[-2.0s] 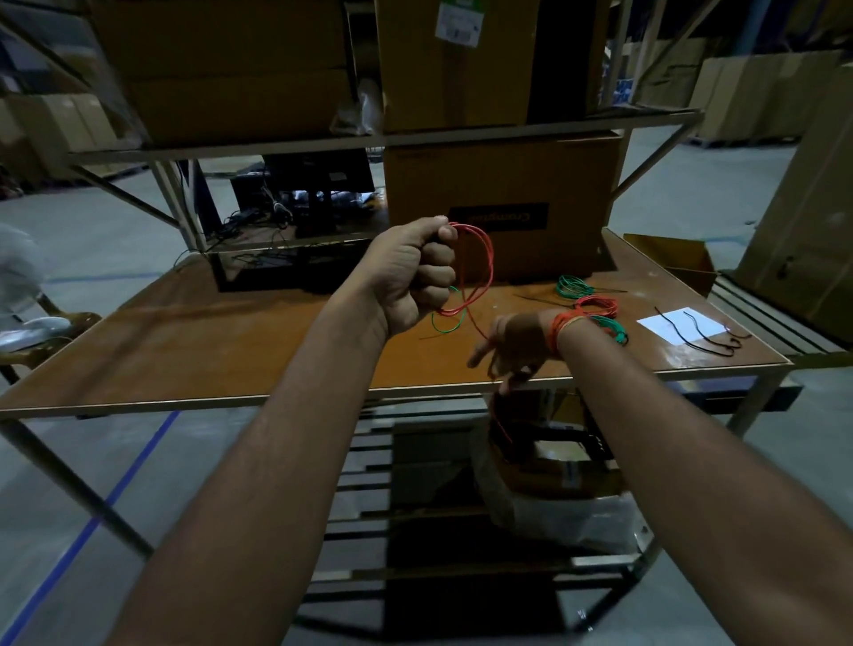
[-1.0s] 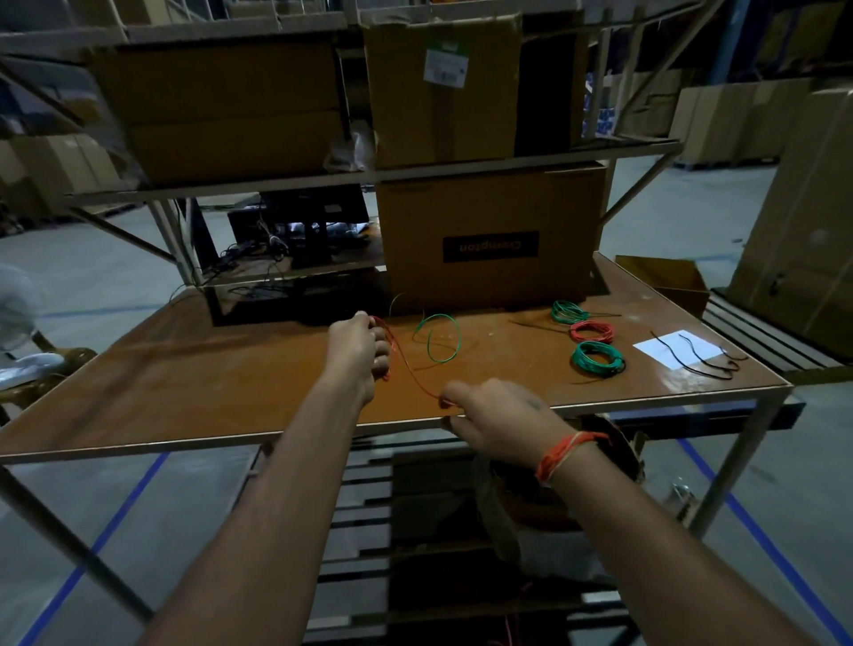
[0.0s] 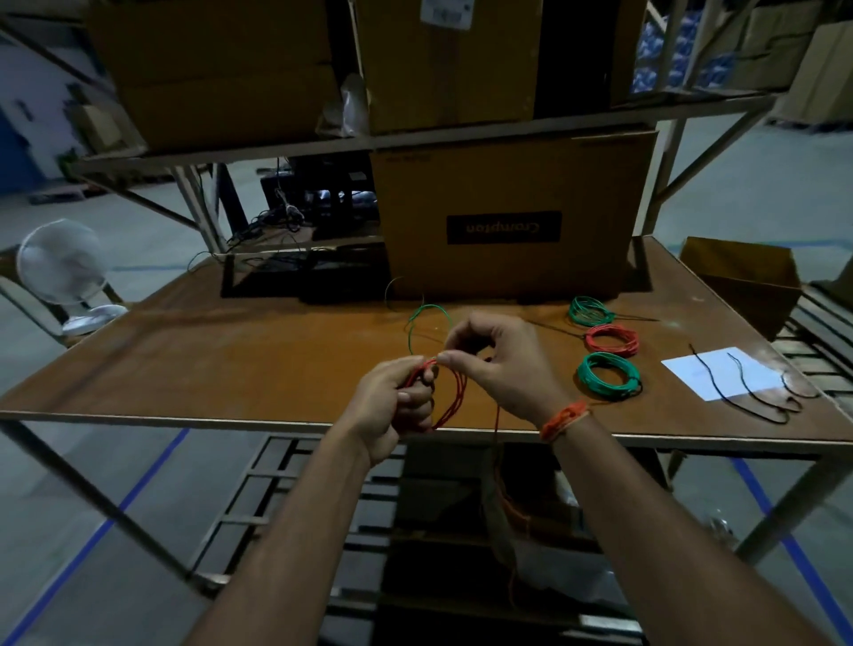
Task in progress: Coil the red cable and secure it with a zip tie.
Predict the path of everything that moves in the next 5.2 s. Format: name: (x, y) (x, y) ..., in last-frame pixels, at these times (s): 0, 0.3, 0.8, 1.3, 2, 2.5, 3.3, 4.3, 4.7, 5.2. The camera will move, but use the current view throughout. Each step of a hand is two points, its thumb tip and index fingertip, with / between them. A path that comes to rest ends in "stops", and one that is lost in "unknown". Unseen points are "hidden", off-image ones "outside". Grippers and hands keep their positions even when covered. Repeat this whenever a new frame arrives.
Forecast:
red cable: (454, 393) (447, 379) (423, 378) (347, 344) (395, 378) (401, 383) (360, 351) (398, 365) (391, 341) (401, 342)
left hand: (419, 356)/(431, 379) (405, 346)/(414, 362) (393, 335)/(406, 360) (310, 321)/(314, 325) (383, 338)/(388, 370) (372, 346)/(369, 365) (352, 321)/(366, 341) (360, 326)/(354, 344) (348, 303)/(341, 321) (351, 301)/(345, 322)
right hand: (441, 355)/(446, 351) (444, 350)/(445, 346) (419, 332)/(403, 338) (425, 394)/(422, 386) (406, 348)/(402, 336) (400, 345)/(384, 353) (382, 368)/(391, 367) (417, 380)/(408, 378) (419, 398)/(416, 410) (457, 429)/(470, 431)

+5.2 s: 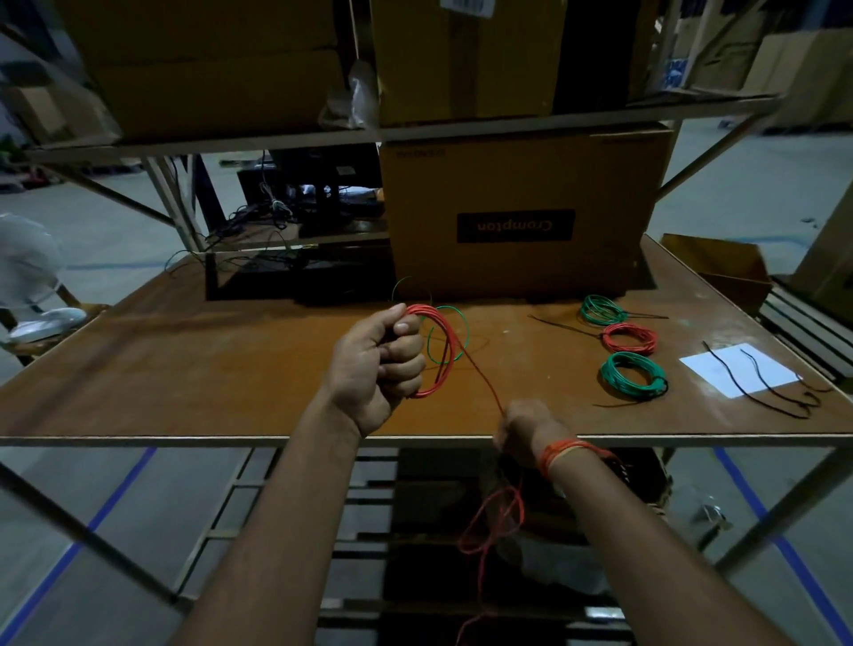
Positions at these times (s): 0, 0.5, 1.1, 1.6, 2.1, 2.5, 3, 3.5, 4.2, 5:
red cable: (446, 350) (462, 370) (469, 388) (464, 375) (455, 375) (456, 374) (462, 393) (441, 372) (467, 406) (407, 371)
left hand: (400, 307)/(400, 332) (434, 322)/(429, 352) (460, 341)/(451, 367) (443, 326)/(432, 351) (436, 327)/(426, 349) (433, 324)/(424, 349) (440, 344)/(423, 365) (420, 323)/(407, 346) (443, 340)/(435, 366) (343, 343)/(357, 355)
right hand: (502, 439)/(511, 440) (516, 440)/(512, 428) (517, 444)/(522, 437) (544, 426)/(542, 412) (529, 434)/(516, 448) (525, 429)/(498, 440) (522, 419)/(524, 422) (504, 426)/(503, 435) (459, 356)/(450, 373) (532, 426)/(534, 412)

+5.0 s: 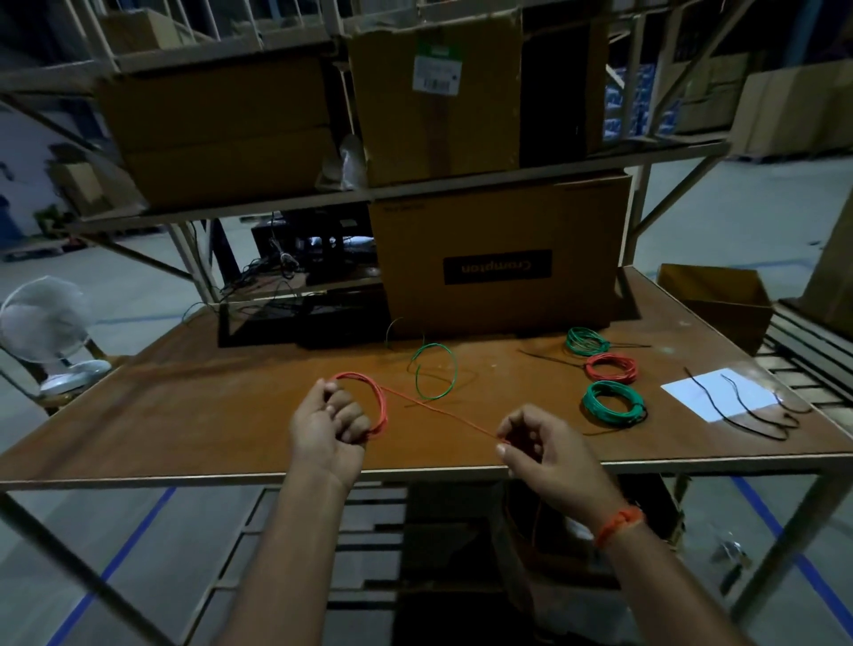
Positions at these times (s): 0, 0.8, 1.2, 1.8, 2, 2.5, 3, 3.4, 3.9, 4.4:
red cable: (380, 404) (483, 473) (458, 462) (408, 462) (408, 474) (437, 474) (518, 475) (525, 491) (496, 480) (492, 498)
left hand: (325, 381)/(334, 391) (441, 427)/(451, 453) (424, 417)/(421, 441) (369, 407)/(370, 435) (370, 416)/(377, 450) (396, 409)/(395, 454) (458, 420)/(473, 455) (472, 422)/(489, 466) (443, 418)/(455, 462) (428, 444)/(448, 476)
right hand: (497, 451)/(497, 438) (506, 440)/(502, 439) (462, 421)/(450, 430) (407, 423)/(397, 411) (407, 433)/(389, 427) (432, 426)/(417, 418) (513, 431)/(497, 424) (518, 438)/(496, 435) (494, 436)/(474, 437) (483, 448)/(475, 446)

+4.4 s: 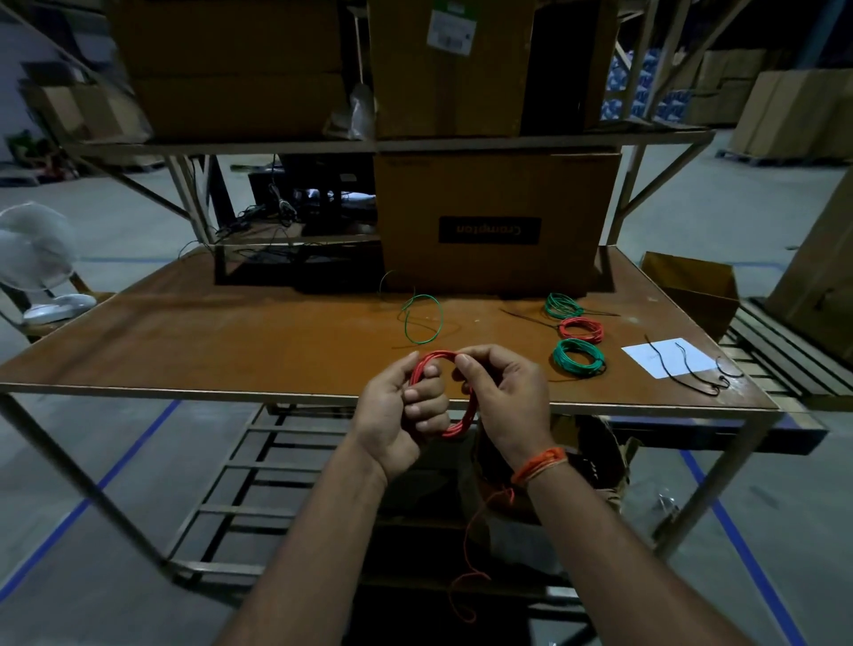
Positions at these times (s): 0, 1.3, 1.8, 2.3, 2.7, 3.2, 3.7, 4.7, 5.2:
red cable: (465, 397) (405, 428) (414, 431) (400, 434) (414, 436) (454, 420) (432, 379) (373, 368) (379, 371)
left hand: (417, 353)/(432, 374) (387, 364)/(399, 392) (383, 384)/(395, 411) (364, 382)/(383, 420) (399, 387)/(403, 426) (424, 363)/(426, 407) (405, 359)/(414, 394) (322, 358)/(326, 362) (358, 340)/(381, 366)
right hand: (461, 360)/(455, 357) (411, 437)/(411, 427) (413, 402)/(415, 399) (434, 388)/(427, 390) (443, 379)/(434, 376) (466, 333)/(463, 339) (453, 343)/(442, 373) (445, 435)/(449, 420) (412, 418)/(416, 420)

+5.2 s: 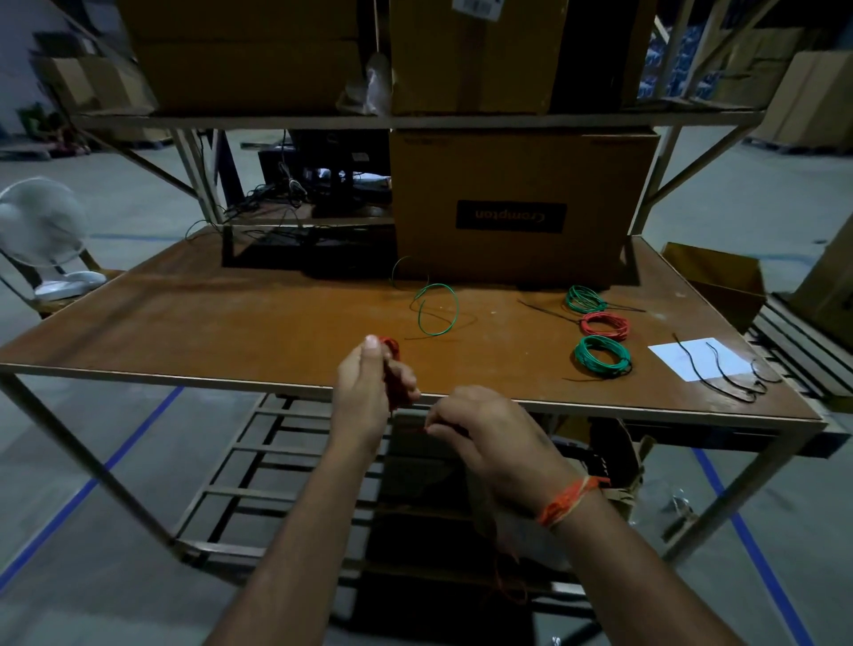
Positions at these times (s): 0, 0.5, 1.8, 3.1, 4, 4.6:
red cable: (393, 370) (452, 416) (451, 407) (430, 385) (432, 413) (446, 400)
left hand: (371, 335)/(395, 363) (444, 371)/(438, 409) (406, 363)/(426, 392) (369, 352)/(383, 366) (407, 370)/(422, 404) (414, 355)/(428, 391)
right hand: (429, 424)/(433, 425) (467, 379)/(465, 371) (453, 383)/(447, 361) (452, 416)/(447, 414) (440, 391)/(433, 377) (438, 372)/(436, 351)

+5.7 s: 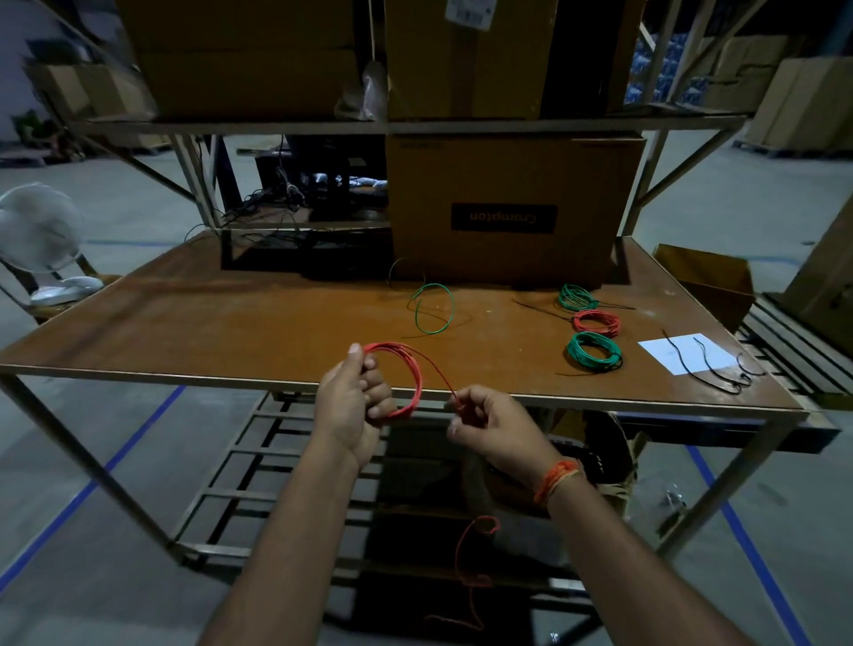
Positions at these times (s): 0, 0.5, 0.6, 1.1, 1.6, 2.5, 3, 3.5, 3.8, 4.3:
red cable: (413, 380) (370, 373) (387, 371) (434, 422) (423, 396) (434, 432) (440, 425) (440, 417) (442, 421) (408, 396)
left hand: (353, 345)/(371, 365) (332, 342)/(355, 365) (356, 345)/(380, 373) (421, 368)/(419, 403) (370, 356)/(387, 379) (409, 384)/(419, 415) (394, 380)/(410, 405) (407, 381)/(431, 399) (404, 381)/(421, 400) (345, 365)/(367, 383)
right hand: (449, 424)/(444, 409) (440, 424)/(428, 424) (434, 411)/(423, 414) (434, 379)/(439, 368) (436, 412)/(432, 414) (431, 396)/(435, 384) (430, 407)/(427, 379) (446, 391)/(431, 375) (444, 393)/(427, 380) (428, 435)/(427, 412)

